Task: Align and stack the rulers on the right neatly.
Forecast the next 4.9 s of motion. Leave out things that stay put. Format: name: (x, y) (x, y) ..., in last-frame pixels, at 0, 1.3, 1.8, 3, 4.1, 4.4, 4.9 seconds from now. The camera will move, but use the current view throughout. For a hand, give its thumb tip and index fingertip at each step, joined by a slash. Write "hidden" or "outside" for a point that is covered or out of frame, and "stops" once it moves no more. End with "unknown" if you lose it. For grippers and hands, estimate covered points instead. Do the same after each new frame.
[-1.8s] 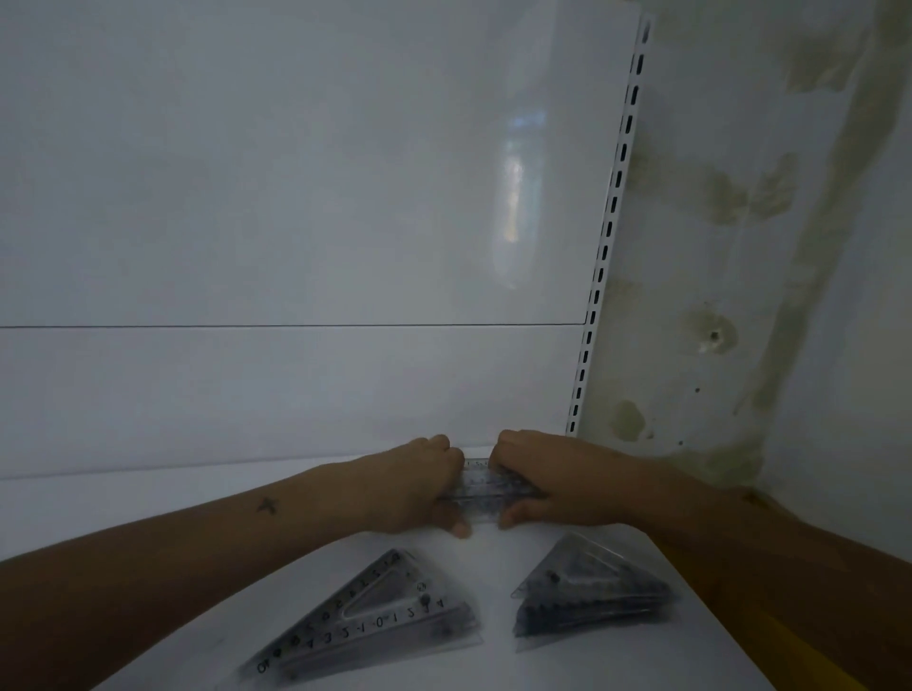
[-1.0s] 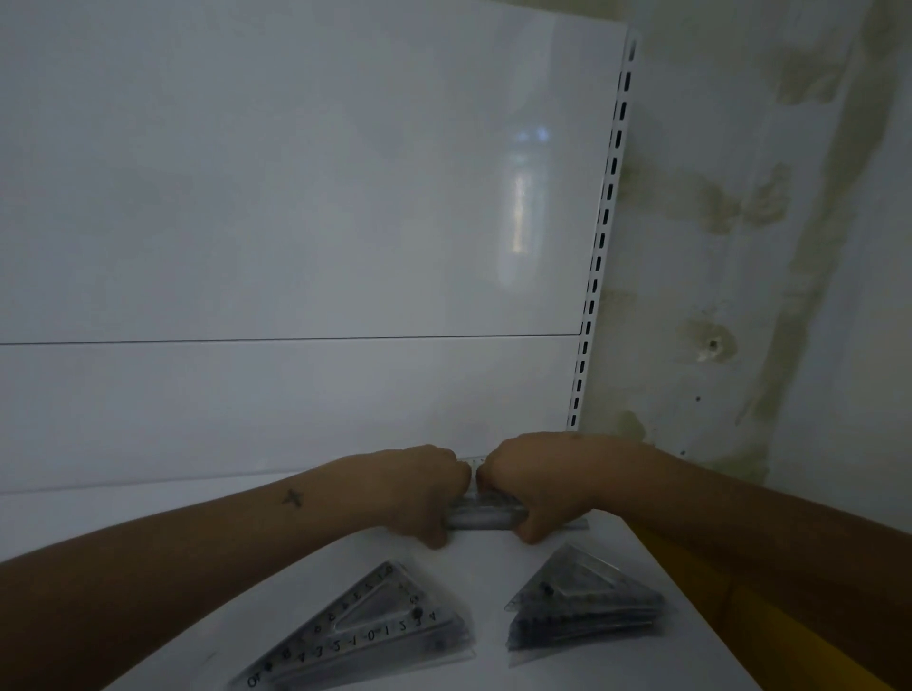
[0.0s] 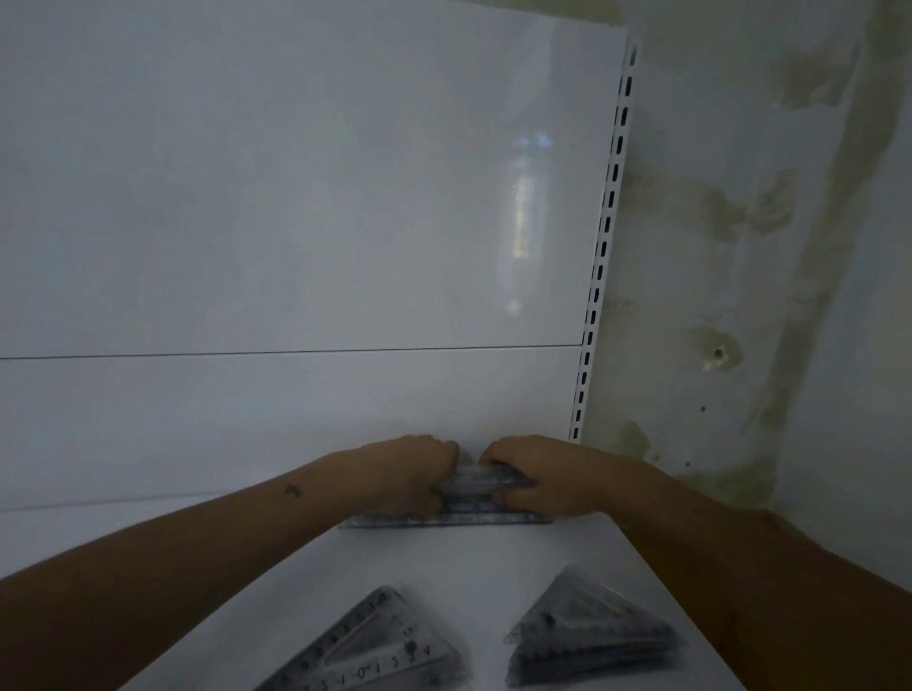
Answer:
stack of clear straight rulers: (456, 500) (457, 514) (465, 519) (475, 523) (466, 516) (464, 517) (457, 519)
left hand: (441, 504)/(442, 473) (473, 514)/(446, 502) (471, 510)/(453, 502) (483, 528)/(468, 494) (432, 478)/(406, 468) (380, 474)/(377, 469) (412, 478)/(404, 509)
right hand: (492, 494)/(485, 476) (482, 503)/(488, 491) (486, 500)/(475, 486) (491, 514)/(467, 477) (554, 449)/(544, 449) (555, 457)/(538, 471) (522, 495)/(521, 496)

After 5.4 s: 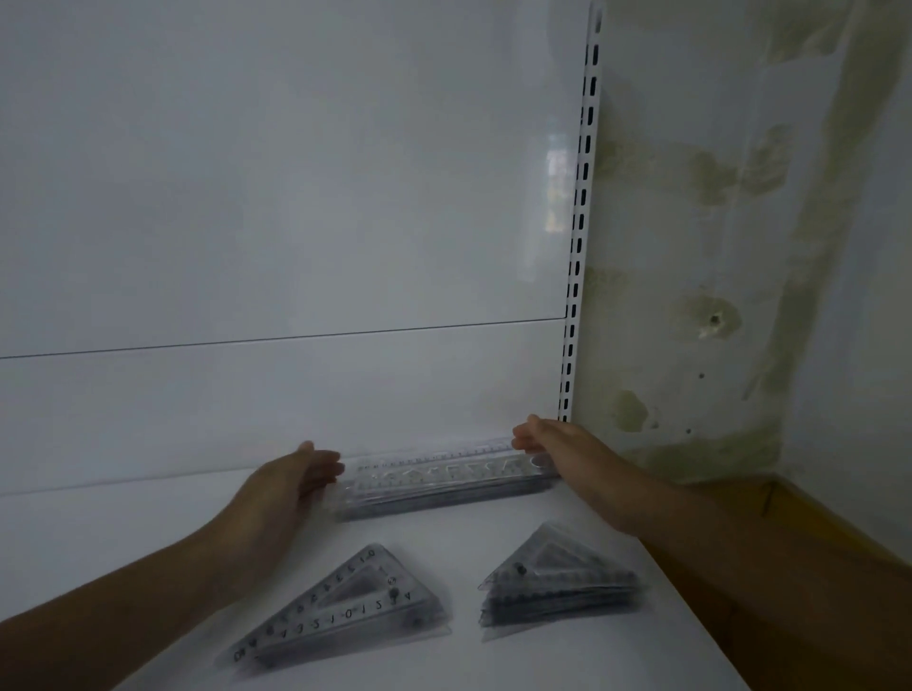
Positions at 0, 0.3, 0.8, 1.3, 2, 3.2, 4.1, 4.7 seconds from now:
stack of clear straight rulers: (445, 484) (447, 485) (440, 483) (444, 483) (448, 488) (448, 488) (467, 485) (452, 486)
single clear straight ruler: hidden hidden hidden hidden (444, 455) (441, 429) (465, 468) (450, 469)
left hand: (313, 445)/(347, 463) (358, 437)/(393, 452) (396, 493)/(392, 477) (393, 512)/(389, 469) (378, 449)/(391, 446) (361, 419)/(385, 412) (422, 503)/(414, 477) (425, 500)/(408, 471)
right hand: (530, 414)/(509, 436) (511, 422)/(489, 438) (493, 483)/(483, 455) (505, 489)/(494, 455) (510, 448)/(491, 428) (515, 411)/(497, 407) (506, 485)/(489, 446) (488, 482)/(478, 447)

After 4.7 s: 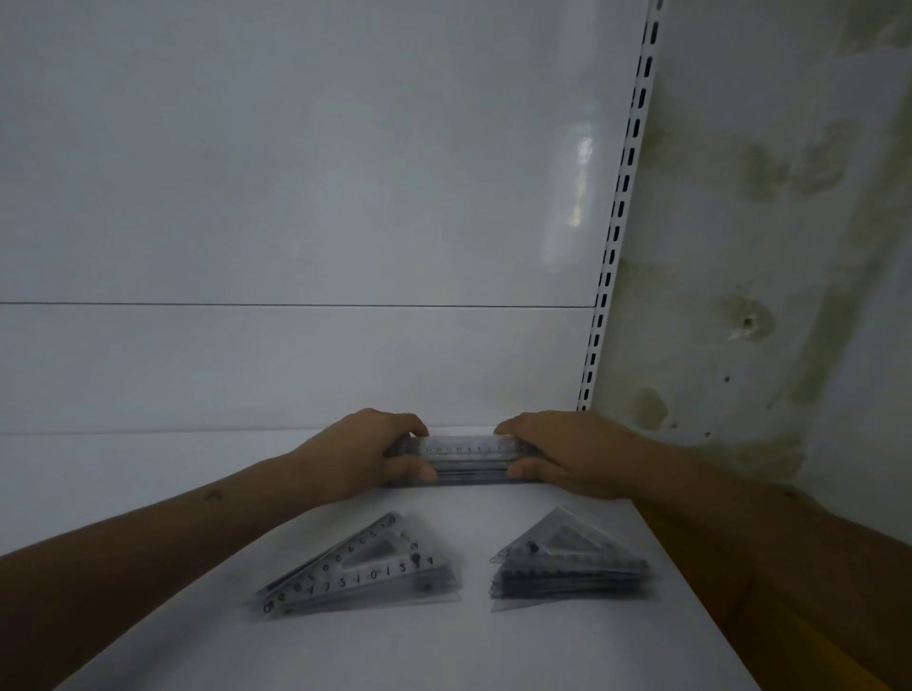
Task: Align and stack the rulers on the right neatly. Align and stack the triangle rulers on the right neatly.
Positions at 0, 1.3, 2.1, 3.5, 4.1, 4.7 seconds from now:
stack of short triangle rulers: (569, 557) (569, 557) (569, 557) (571, 559) (573, 562) (581, 579)
left hand: (442, 474)/(426, 446) (412, 425)/(406, 435) (407, 487)/(385, 456) (523, 589)/(490, 563) (530, 586)/(504, 586) (521, 532)/(445, 505)
right hand: (505, 463)/(496, 429) (515, 447)/(516, 396) (522, 477)/(509, 432) (578, 581)/(583, 536) (586, 578)/(619, 546) (562, 561)/(559, 468)

